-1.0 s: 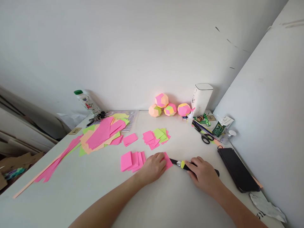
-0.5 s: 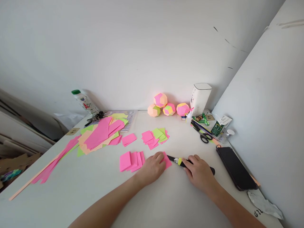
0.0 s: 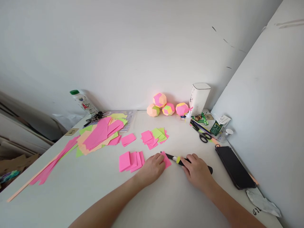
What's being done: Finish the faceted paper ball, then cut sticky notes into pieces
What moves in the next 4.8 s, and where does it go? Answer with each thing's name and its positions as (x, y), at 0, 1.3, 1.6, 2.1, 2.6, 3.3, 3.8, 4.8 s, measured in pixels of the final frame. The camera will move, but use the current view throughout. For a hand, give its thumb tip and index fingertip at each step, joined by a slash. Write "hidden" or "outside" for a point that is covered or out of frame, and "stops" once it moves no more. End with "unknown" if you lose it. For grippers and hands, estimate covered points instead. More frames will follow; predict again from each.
black and yellow utility knife: (182, 161) (187, 166) (187, 166) (186, 166) (194, 167) (192, 166) (193, 168) (192, 169)
cut pink paper piece: hidden hidden (165, 155) (152, 142) (146, 135) stops
left hand: (162, 163)/(161, 169) (168, 169)/(164, 162) (162, 160)/(163, 161) (156, 152)/(161, 147) (161, 160)/(163, 161) (165, 170)/(164, 161) (163, 165)/(162, 163) (163, 159)/(161, 164)
right hand: (185, 164)/(180, 158) (191, 169)/(183, 163) (191, 168)/(183, 162) (190, 168)/(183, 161) (199, 167)/(189, 164) (197, 167)/(188, 162) (198, 169)/(188, 164) (197, 171)/(188, 165)

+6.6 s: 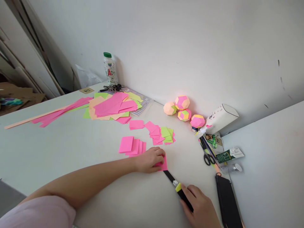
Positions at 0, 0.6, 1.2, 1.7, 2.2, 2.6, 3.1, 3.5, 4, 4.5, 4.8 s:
black and yellow utility knife: (182, 193) (180, 189) (179, 184) (178, 179) (177, 174) (179, 179) (182, 183) (182, 185) (185, 184) (191, 185) (195, 182)
cut pink paper piece: hidden hidden hidden hidden hidden hidden (166, 156) (158, 138) (161, 142) (151, 131) (151, 131)
left hand: (160, 168)/(161, 165) (161, 167)/(160, 166) (161, 167)/(160, 166) (162, 166)/(155, 170) (162, 166)/(155, 171) (161, 171)/(158, 169) (161, 160)/(163, 161) (155, 140)/(159, 139) (154, 140)/(157, 142) (158, 158)/(162, 162) (161, 164)/(155, 163)
right hand: (186, 197)/(180, 185) (183, 192)/(179, 181) (181, 187)/(178, 176) (179, 181)/(177, 171) (178, 176)/(176, 167) (180, 181)/(177, 171) (184, 187)/(180, 176) (186, 189)/(180, 177) (189, 188)/(183, 177) (195, 188)/(188, 179) (198, 186)/(192, 175)

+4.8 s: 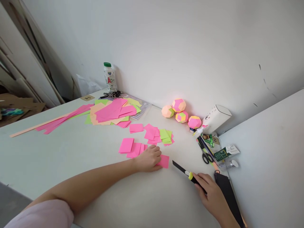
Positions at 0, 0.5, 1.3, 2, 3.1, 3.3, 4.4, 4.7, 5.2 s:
black and yellow utility knife: (194, 179) (191, 181) (187, 186) (187, 186) (186, 186) (185, 185) (183, 183) (182, 182) (180, 177)
right hand: (198, 183)/(191, 174) (195, 185)/(188, 176) (191, 190)/(182, 182) (192, 189)/(183, 180) (190, 190)/(182, 181) (189, 190)/(182, 181) (187, 186)/(181, 177) (185, 185)/(180, 176) (183, 180)/(178, 172)

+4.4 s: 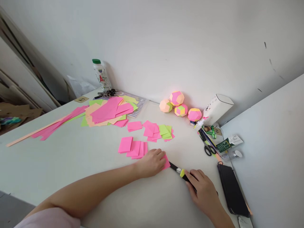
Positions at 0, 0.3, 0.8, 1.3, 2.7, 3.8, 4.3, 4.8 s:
black and yellow utility knife: (186, 177) (185, 176) (183, 172) (183, 171) (191, 175) (188, 173) stops
folded pink sticky note: (165, 163) (166, 162) (167, 163) (167, 161) (166, 163) (151, 128) stops
folded pink sticky note: (125, 144) (125, 144) (125, 144) (125, 144) (125, 144) (125, 144) (130, 147) (144, 143)
left hand: (164, 162)/(159, 164) (163, 162)/(159, 164) (163, 162)/(159, 165) (163, 162)/(158, 166) (164, 169)/(160, 164) (138, 142)/(140, 135) (125, 150)/(136, 141) (146, 146)/(148, 137)
right hand: (190, 180)/(184, 171) (188, 179)/(183, 170) (186, 175)/(181, 166) (186, 174)/(181, 166) (196, 178)/(186, 170) (193, 177)/(186, 169) stops

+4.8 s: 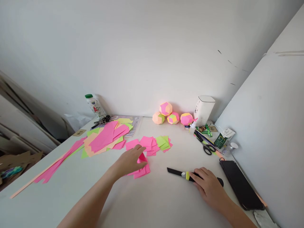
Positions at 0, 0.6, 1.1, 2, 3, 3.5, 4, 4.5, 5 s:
black and yellow utility knife: (192, 177) (192, 177) (196, 173) (196, 183) (195, 183) (195, 183) (195, 183) (195, 184) (196, 187)
folded pink sticky note: (142, 158) (169, 167) (167, 169) (167, 169) (167, 171) (167, 170) (168, 169) (167, 171) (169, 173)
left hand: (145, 160)/(146, 151) (161, 176)/(165, 174) (166, 180)/(164, 175) (167, 177)/(168, 169) (166, 171)/(164, 175) (166, 171)/(163, 175) (167, 175)/(164, 176) (165, 174)/(162, 177) (167, 179)/(164, 181)
right hand: (197, 180)/(188, 174) (197, 179)/(189, 174) (199, 176)/(192, 170) (202, 185)/(193, 182) (201, 186)/(192, 182) (201, 187)/(191, 182) (200, 186)/(191, 182) (200, 186)/(191, 182) (201, 190)/(193, 188)

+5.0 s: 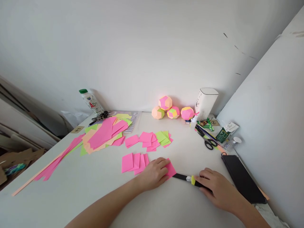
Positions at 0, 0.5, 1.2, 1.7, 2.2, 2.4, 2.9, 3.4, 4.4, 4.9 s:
black and yellow utility knife: (198, 182) (197, 182) (195, 178) (193, 176) (192, 173) (191, 172) (192, 171) (198, 171) stops
cut pink paper piece: hidden hidden hidden hidden hidden hidden hidden hidden (161, 152) (153, 147)
left hand: (168, 174)/(164, 176) (167, 174)/(165, 175) (166, 173)/(165, 174) (167, 173)/(163, 176) (168, 173)/(162, 178) (168, 173)/(161, 178) (168, 177)/(163, 175) (169, 181)/(166, 172) (157, 154)/(158, 157) (166, 172)/(171, 165)
right hand: (203, 185)/(194, 183) (202, 184)/(193, 180) (199, 180)/(191, 175) (197, 178)/(190, 173) (195, 176)/(189, 170) (194, 174)/(187, 169) (195, 173)/(188, 167) (209, 174)/(194, 169) (205, 174)/(192, 170) (205, 174)/(192, 169)

